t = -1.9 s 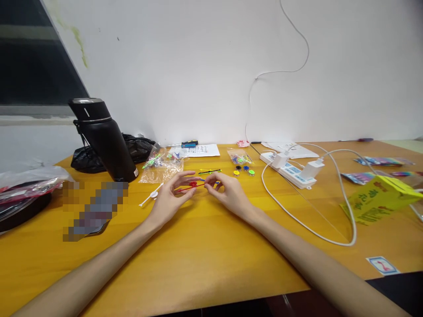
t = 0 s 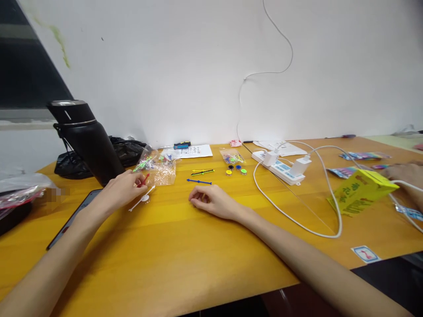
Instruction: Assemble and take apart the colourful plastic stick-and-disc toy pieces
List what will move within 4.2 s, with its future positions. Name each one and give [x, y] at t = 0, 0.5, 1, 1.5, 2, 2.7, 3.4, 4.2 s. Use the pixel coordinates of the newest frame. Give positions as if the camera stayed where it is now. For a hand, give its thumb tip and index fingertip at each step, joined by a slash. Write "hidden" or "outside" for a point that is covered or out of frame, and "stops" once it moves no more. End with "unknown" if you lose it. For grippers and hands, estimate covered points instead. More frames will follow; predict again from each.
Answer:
red stick-and-disc toy: hidden [142, 183] [141, 192] stops
yellow disc: [229, 172] [229, 172] [211, 183] [189, 197] [191, 198] [192, 198] [191, 198] [185, 188]
yellow stick: [200, 170] [200, 170] [200, 170] [200, 170] [200, 170] [200, 170] [213, 169] [201, 167]
right hand: [193, 202]/[191, 203] [199, 194]/[196, 195] [226, 173]/[223, 172] [192, 202]/[190, 196] [216, 179]/[214, 167] [216, 176]/[213, 172] [223, 172]/[222, 174] [213, 172]/[210, 170]

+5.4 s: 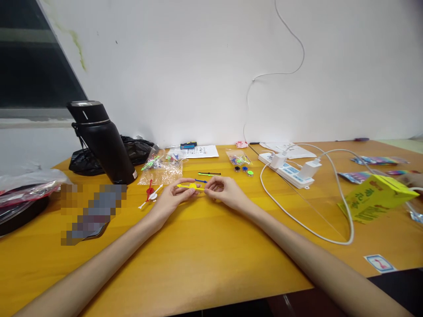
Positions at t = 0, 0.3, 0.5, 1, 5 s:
yellow disc: [193, 186] [192, 186] [192, 186] [190, 182] [163, 193]
yellow stick: [190, 187] [191, 186] [190, 187] [190, 184] [164, 192]
right hand: [205, 191]/[206, 190] [204, 194]/[204, 194] [202, 196]/[204, 196] [199, 206]/[198, 206] [249, 166]/[251, 166]

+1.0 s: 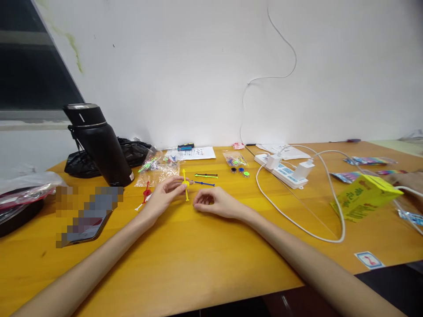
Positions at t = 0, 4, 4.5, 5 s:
yellow disc: [186, 183] [159, 195] stops
yellow stick: [186, 185] [161, 193] stops
black disc: [233, 170] [233, 170] [234, 169] [217, 175]
right hand: [195, 207]/[194, 207] [245, 167]/[246, 167] [234, 173]/[231, 169] [214, 177]/[214, 175]

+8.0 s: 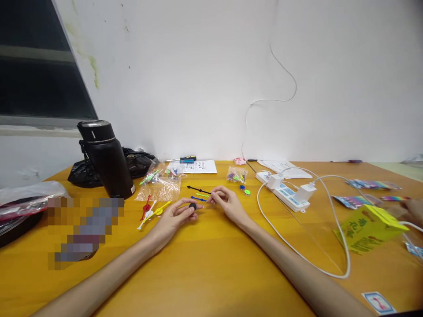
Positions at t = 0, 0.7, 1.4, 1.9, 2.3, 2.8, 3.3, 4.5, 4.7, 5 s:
black disc: [192, 206] [194, 208] [194, 206] [193, 208] [193, 210] [192, 208] [181, 199] [157, 191] [157, 202] [159, 201]
black stick: [199, 190] [197, 188] [190, 210] [187, 210] [188, 211] [191, 207] [182, 200] [156, 193] [156, 204] [157, 204]
left hand: [195, 208]/[196, 203] [195, 209]/[197, 203] [197, 213]/[198, 201] [198, 211]/[198, 206] [197, 212]/[199, 207] [195, 208]/[199, 204] [185, 198]/[187, 192] [160, 195]/[159, 186] [160, 206]/[158, 198] [161, 204]/[163, 198]
right hand: [212, 193]/[212, 195] [209, 198]/[205, 194] [202, 207]/[201, 209] [199, 210]/[199, 211] [199, 213]/[199, 215] [196, 224]/[196, 224] [199, 217]/[200, 221] [202, 214]/[203, 218] stops

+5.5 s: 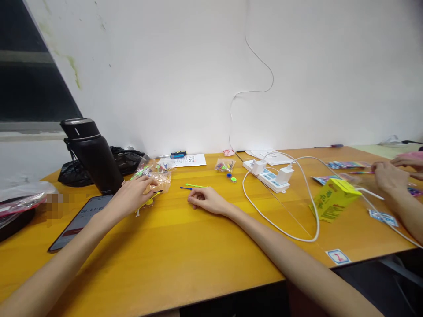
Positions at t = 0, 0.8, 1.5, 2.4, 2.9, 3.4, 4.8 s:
blue disc: [229, 175] [226, 176] [179, 202] [177, 195] stops
blue stick: [187, 188] [187, 188] [187, 188] [178, 186] [175, 197] stops
left hand: [157, 190]/[159, 187] [178, 213]/[182, 219] [181, 202]/[181, 200] [177, 196]/[177, 192] [177, 197]/[177, 190] [177, 197]/[178, 190] [175, 195]/[171, 190]
right hand: [188, 200]/[189, 204] [226, 178]/[223, 178] [187, 199]/[184, 195] [189, 192]/[190, 194] [186, 200]/[187, 202] [188, 197]/[188, 198] [184, 209]/[184, 210]

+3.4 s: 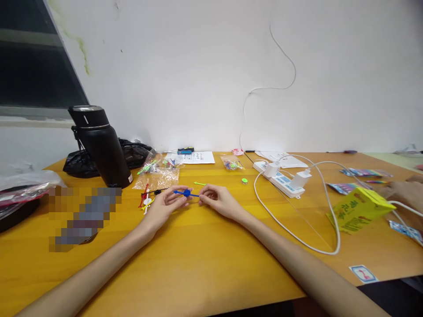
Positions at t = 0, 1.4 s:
right hand: [199, 197]/[199, 198] [195, 210]/[195, 211]

